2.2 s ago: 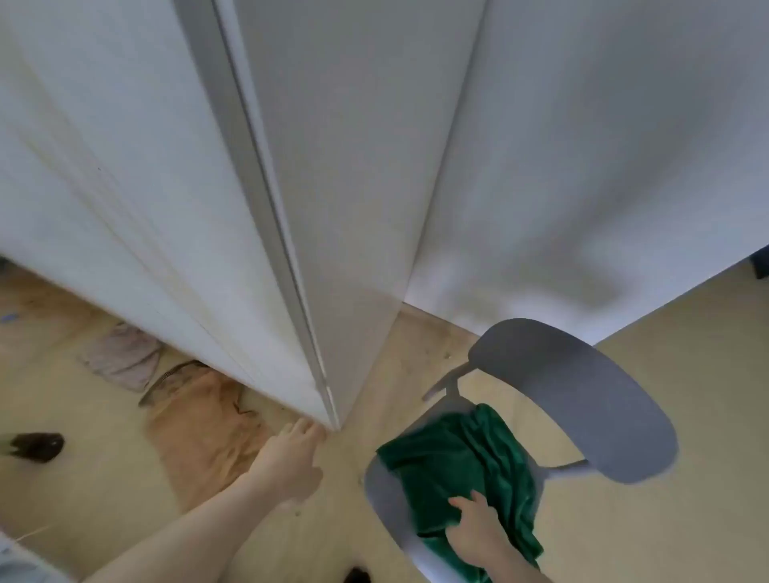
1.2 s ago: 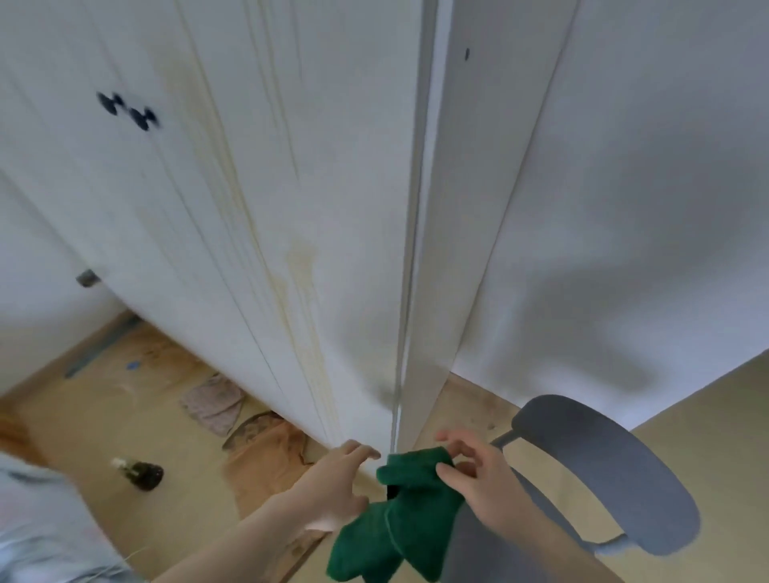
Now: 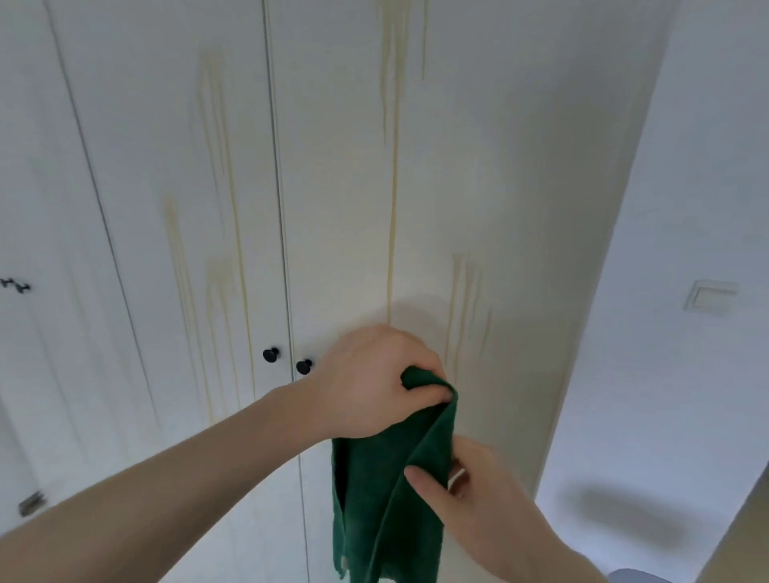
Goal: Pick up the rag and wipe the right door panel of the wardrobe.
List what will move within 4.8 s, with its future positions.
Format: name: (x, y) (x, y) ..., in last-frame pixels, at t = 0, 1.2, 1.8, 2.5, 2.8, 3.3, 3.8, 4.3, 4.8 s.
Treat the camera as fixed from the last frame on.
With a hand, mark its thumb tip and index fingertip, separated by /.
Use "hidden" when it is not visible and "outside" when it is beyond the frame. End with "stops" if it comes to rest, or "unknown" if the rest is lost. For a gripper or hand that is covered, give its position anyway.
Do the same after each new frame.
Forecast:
green rag: (390, 481) (413, 187) (355, 180) (378, 119) (333, 158) (510, 160) (409, 148) (357, 159) (496, 130)
left hand: (451, 384)/(444, 387) outside outside outside outside outside outside outside outside
right hand: (405, 465)/(411, 464) outside (308, 35)/outside outside (273, 20)/outside outside outside (313, 30)/outside outside

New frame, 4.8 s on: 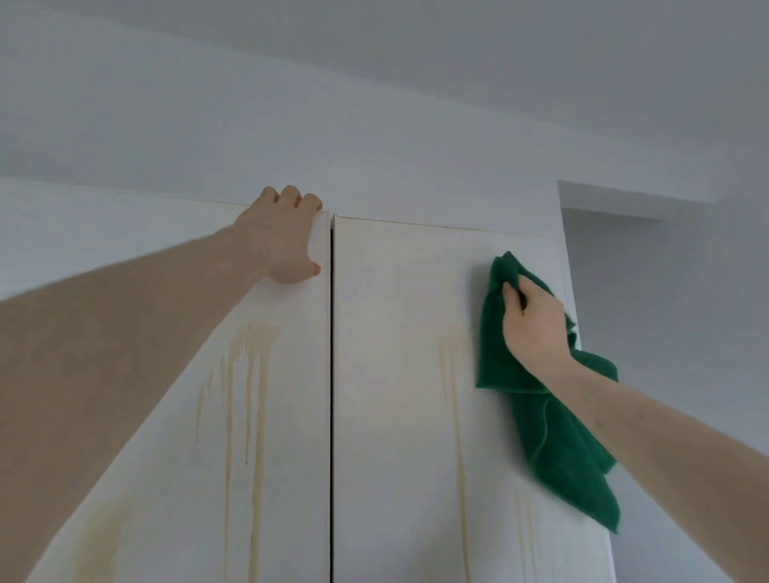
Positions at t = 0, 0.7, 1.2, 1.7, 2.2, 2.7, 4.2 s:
green rag: (541, 397) (443, 425) (555, 357) (362, 426) (544, 445) (371, 440) (389, 475)
right hand: (515, 285)/(513, 311) (404, 337)/(419, 286) (483, 305)/(481, 272) (345, 369)/(356, 313) (505, 334)/(528, 293) (349, 370)/(347, 322) (378, 406)/(383, 348)

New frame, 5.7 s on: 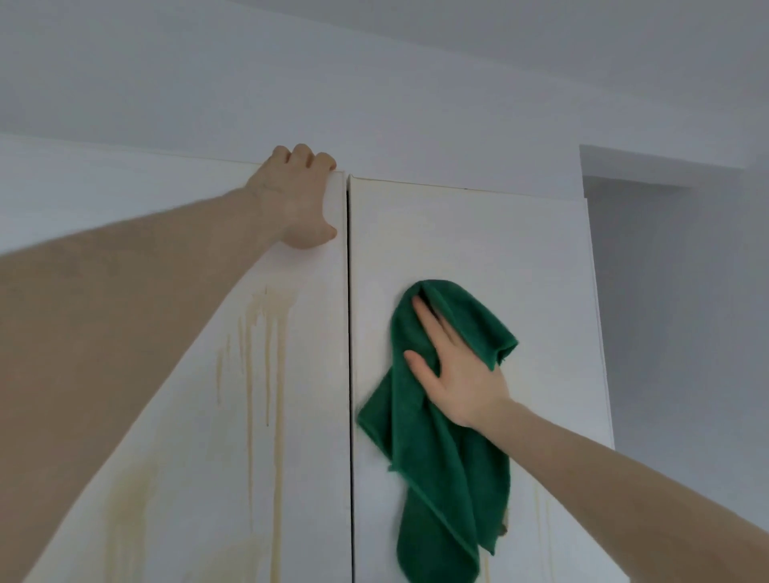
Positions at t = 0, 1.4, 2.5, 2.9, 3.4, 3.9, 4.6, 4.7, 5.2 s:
green rag: (439, 433) (474, 454) (412, 466) (519, 446) (497, 394) (371, 498) (567, 478) (537, 463) (399, 538)
left hand: (336, 226)/(326, 158) (336, 227)/(327, 159) (328, 224)/(325, 163) (328, 226)/(324, 163) (328, 226)/(322, 168) (326, 225)/(324, 163) (329, 238)/(334, 179) (343, 262)/(354, 208) (391, 329)/(394, 276)
right hand: (411, 349)/(423, 293) (458, 373)/(461, 325) (390, 418)/(398, 350) (526, 377)/(547, 330) (507, 343)/(494, 329) (351, 442)/(360, 370) (549, 389)/(544, 353) (528, 388)/(521, 349) (394, 501)/(386, 439)

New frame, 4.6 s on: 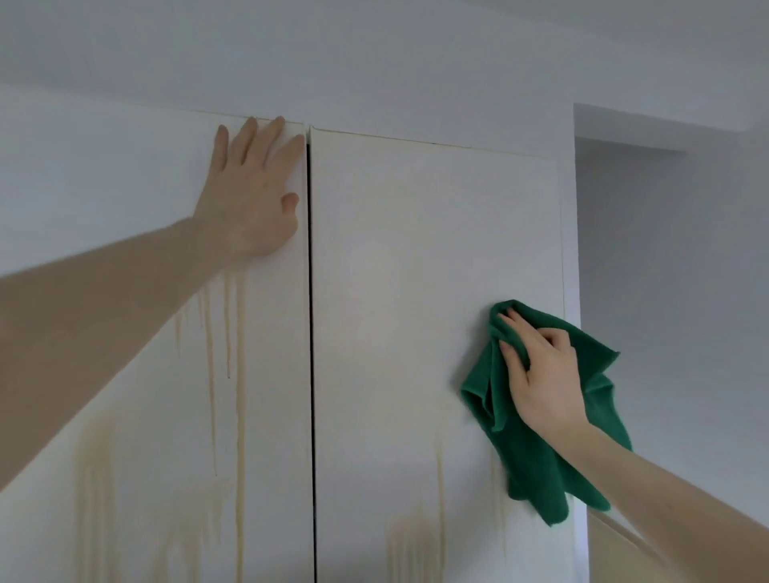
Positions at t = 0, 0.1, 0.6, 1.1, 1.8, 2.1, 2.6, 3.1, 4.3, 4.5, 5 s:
green rag: (517, 427) (488, 413) (354, 478) (514, 465) (373, 516) (445, 515) (519, 500) (323, 522) (308, 566) (323, 559) (550, 563)
left hand: (289, 195)/(292, 131) (303, 219)/(313, 162) (351, 287)/(356, 234) stops
right hand: (507, 346)/(505, 313) (485, 344)/(481, 308) (351, 447)/(346, 391) (512, 415)/(521, 363) (350, 458)/(338, 410) (422, 467)/(421, 409) (517, 418)/(503, 381) (320, 460)/(322, 408) (330, 474)/(327, 443) (361, 492)/(362, 480) (540, 439)/(547, 445)

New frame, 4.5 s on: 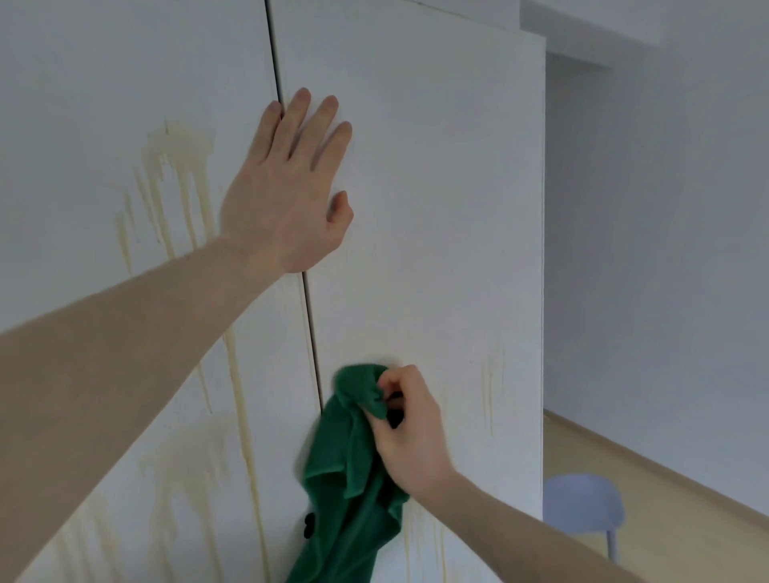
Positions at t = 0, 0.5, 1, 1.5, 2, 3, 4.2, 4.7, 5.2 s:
green rag: (348, 469) (538, 432) (370, 479) (461, 467) (479, 397) (523, 452) (520, 451) (340, 499) (490, 490)
right hand: (372, 404)/(377, 391) (525, 333)/(530, 337) (361, 412)/(371, 397) (462, 399)/(463, 381) (484, 376)/(483, 370) (528, 386)/(522, 374) (519, 392)/(519, 387) (334, 460)/(338, 428) (491, 433)/(484, 409)

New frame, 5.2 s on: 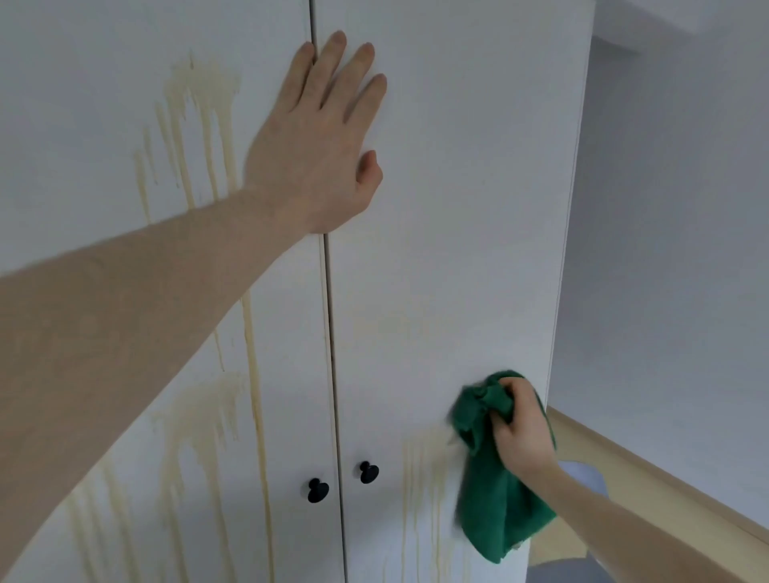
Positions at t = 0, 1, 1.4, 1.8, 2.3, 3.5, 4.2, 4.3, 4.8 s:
green rag: (493, 469) (450, 498) (456, 506) (388, 505) (518, 465) (507, 505) (444, 478) (445, 499) (467, 460)
left hand: (370, 146)/(371, 63) (372, 145)/(370, 63) (378, 159)/(377, 74) (395, 293)/(409, 224) (395, 291)/(407, 223) (390, 288)/(402, 223) stops
right hand: (497, 415)/(493, 390) (449, 470)/(439, 444) (459, 473)/(454, 455) (379, 458)/(370, 431) (525, 413)/(517, 394) (504, 486)/(499, 468) (431, 456)/(417, 437) (434, 482)/(419, 467) (465, 409)/(459, 382)

